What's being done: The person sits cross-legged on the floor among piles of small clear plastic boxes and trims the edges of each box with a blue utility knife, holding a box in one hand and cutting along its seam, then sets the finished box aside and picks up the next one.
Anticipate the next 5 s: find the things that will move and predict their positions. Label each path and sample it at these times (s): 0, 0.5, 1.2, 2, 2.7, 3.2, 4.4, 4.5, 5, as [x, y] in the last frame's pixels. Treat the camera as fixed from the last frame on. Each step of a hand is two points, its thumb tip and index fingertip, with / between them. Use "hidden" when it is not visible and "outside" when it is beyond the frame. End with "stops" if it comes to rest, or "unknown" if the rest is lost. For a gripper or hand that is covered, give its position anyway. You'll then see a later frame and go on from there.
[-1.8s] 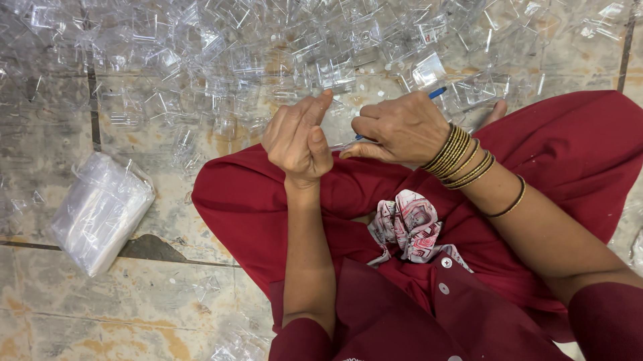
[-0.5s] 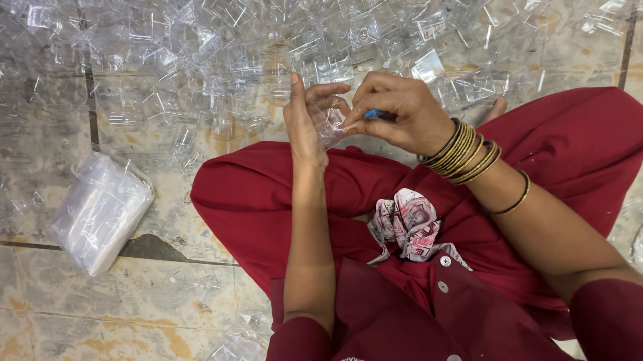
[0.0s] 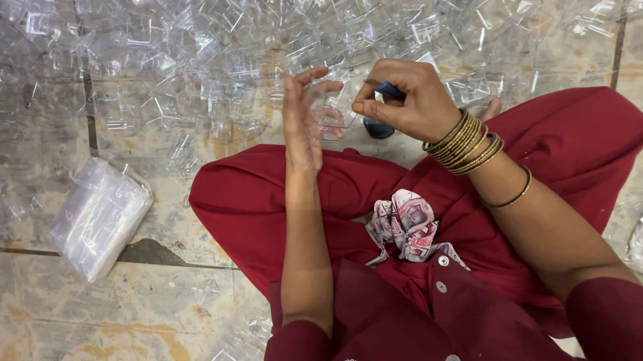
blue utility knife: [388, 90] [394, 82] [378, 93] [398, 99] [397, 102] [378, 99] [472, 194] [519, 195] [610, 223]
small clear plastic box: [331, 108] [343, 96] [335, 102] [337, 112] [335, 113] [334, 107] [394, 158] [406, 167] [508, 193]
left hand: [289, 82]/[328, 79] [318, 87]/[319, 68] [304, 82]/[320, 83] [304, 85]/[317, 97] [300, 86]/[315, 101] [294, 84]/[313, 92] [311, 119]/[357, 96] [319, 141]/[367, 113] [444, 311]/[419, 212]
right hand: [357, 109]/[366, 101] [363, 95]/[366, 97] [352, 114]/[355, 100] [346, 141]/[378, 109] [342, 136]/[373, 114] [350, 127]/[357, 117] [405, 177]/[420, 172] [433, 202]/[478, 153] [554, 212]/[526, 183]

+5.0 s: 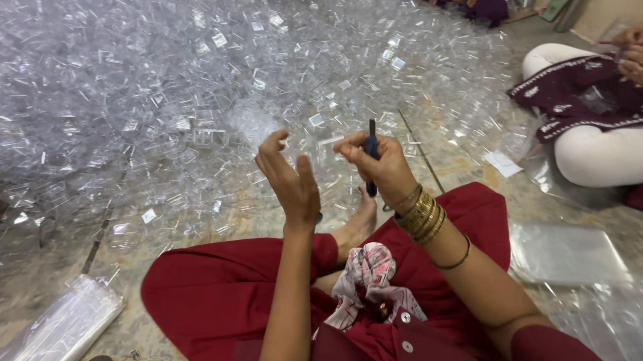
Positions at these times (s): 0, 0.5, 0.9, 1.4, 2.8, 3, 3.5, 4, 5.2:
blue utility knife: [372, 155] [401, 166] [351, 173] [338, 167] [320, 180] [319, 182] [328, 176] [318, 177] [332, 201]
small clear plastic box: [333, 152] [365, 154] [321, 170] [315, 184] [293, 196] [296, 198] [304, 185] [303, 198] [282, 193]
left hand: [298, 154]/[287, 136] [324, 230]/[317, 232] [330, 254]/[328, 256] [339, 264]/[335, 275] [281, 192]/[298, 196] [285, 195]/[300, 200] [300, 176]/[291, 174] [293, 183]/[297, 194] [268, 181]/[280, 187]
right hand: [347, 151]/[340, 151] [380, 154]/[378, 153] [333, 165]/[329, 166] [318, 179]/[316, 177] [308, 190]/[307, 184] [306, 191]/[305, 187] [313, 183]/[315, 186] [311, 205]/[316, 182] [310, 217]/[318, 211]

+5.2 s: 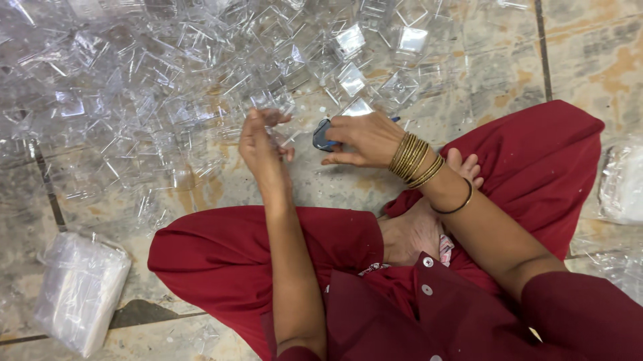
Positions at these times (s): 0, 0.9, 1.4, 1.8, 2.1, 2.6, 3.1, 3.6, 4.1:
blue utility knife: [362, 134] [360, 181] stops
small clear plastic box: [279, 128] [294, 140] [290, 136] [318, 111] [348, 116] hidden hidden hidden hidden
left hand: [251, 113]/[273, 112] [277, 119]/[286, 113] [269, 119]/[279, 119] [309, 119]/[285, 97] [309, 148]/[291, 127] [201, 345]/[176, 351] [303, 211]/[277, 192] [430, 169]/[425, 147] [411, 157]/[422, 131]
right hand: [329, 162]/[339, 145] [320, 153]/[314, 133] [314, 132]/[318, 126] [331, 133]/[339, 80] [348, 148]/[339, 112] [350, 200]/[329, 155] [366, 213]/[456, 167] outside unknown

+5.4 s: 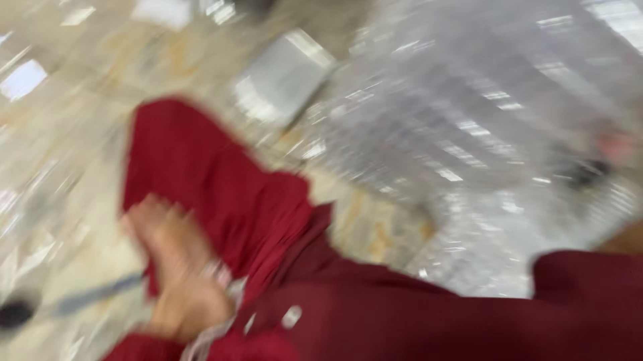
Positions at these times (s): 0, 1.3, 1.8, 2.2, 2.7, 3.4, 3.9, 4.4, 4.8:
blue utility knife: [95, 295] [95, 295] [64, 290] outside outside outside outside outside outside
small clear plastic box: hidden [94, 321] outside outside outside outside outside outside outside
left hand: [148, 232]/[152, 206] [121, 335]/[68, 316] outside outside outside outside outside outside outside
right hand: [511, 113]/[557, 92] [120, 218]/[80, 213] [87, 286]/[56, 283] outside outside outside outside outside outside

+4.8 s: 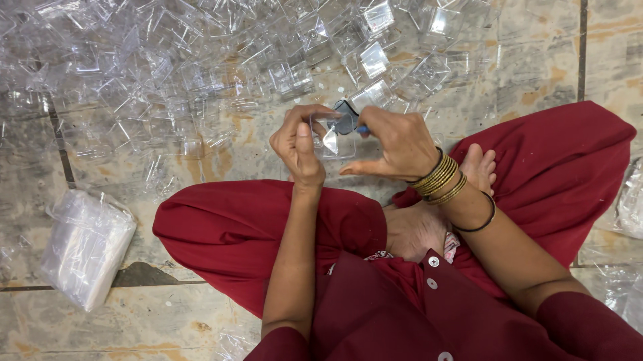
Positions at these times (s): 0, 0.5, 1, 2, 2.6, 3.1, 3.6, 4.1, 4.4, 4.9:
blue utility knife: [367, 129] [392, 128] [388, 134] [385, 139] [391, 124] [363, 132] [378, 122] [392, 115] [388, 118] [380, 127]
small clear plastic box: [334, 136] [333, 139] [331, 143] [331, 141] [335, 147] [322, 144] [340, 155] [354, 138] [351, 150] [332, 137]
left hand: [304, 123]/[327, 111] [309, 123]/[326, 116] [308, 121]/[325, 115] [298, 120]/[322, 115] [322, 130]/[327, 121] [280, 116]/[318, 113] [301, 112]/[345, 122] [322, 121]/[347, 106] [319, 124]/[351, 119] [280, 111]/[330, 113]
right hand: [343, 167]/[367, 131] [342, 166]/[368, 131] [340, 167]/[367, 141] [339, 164]/[365, 147] [339, 172]/[366, 123] [343, 163]/[360, 138] [352, 142]/[357, 137] [361, 121]/[369, 124] [357, 132]/[369, 136] [355, 142]/[352, 125]

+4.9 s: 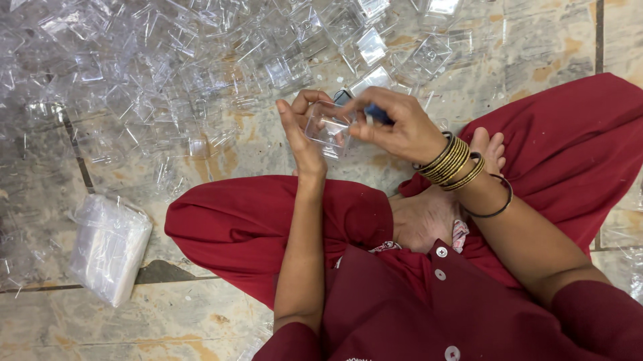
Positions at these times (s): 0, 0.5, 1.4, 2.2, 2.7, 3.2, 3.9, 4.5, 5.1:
blue utility knife: [378, 114] [390, 92] [362, 135] [368, 147] [365, 142] [365, 146] [378, 151] [359, 137] [357, 149]
small clear plastic box: [330, 128] [329, 118] [322, 119] [329, 125] [332, 125] [331, 126] [330, 128] [319, 135] [316, 137]
left hand: [276, 105]/[327, 104] [293, 90]/[335, 90] [325, 104]/[314, 88] [326, 109]/[322, 93] [328, 112]/[326, 93] [327, 111]/[326, 92] [318, 118]/[323, 92] [284, 128]/[290, 100] [282, 136]/[287, 106]
right hand: [353, 132]/[350, 114] [363, 102]/[373, 85] [342, 165]/[362, 135] [345, 161]/[368, 154] [345, 162]/[378, 154] [345, 161]/[374, 153] [348, 137]/[353, 144] [338, 167]/[357, 145] [336, 158]/[355, 151]

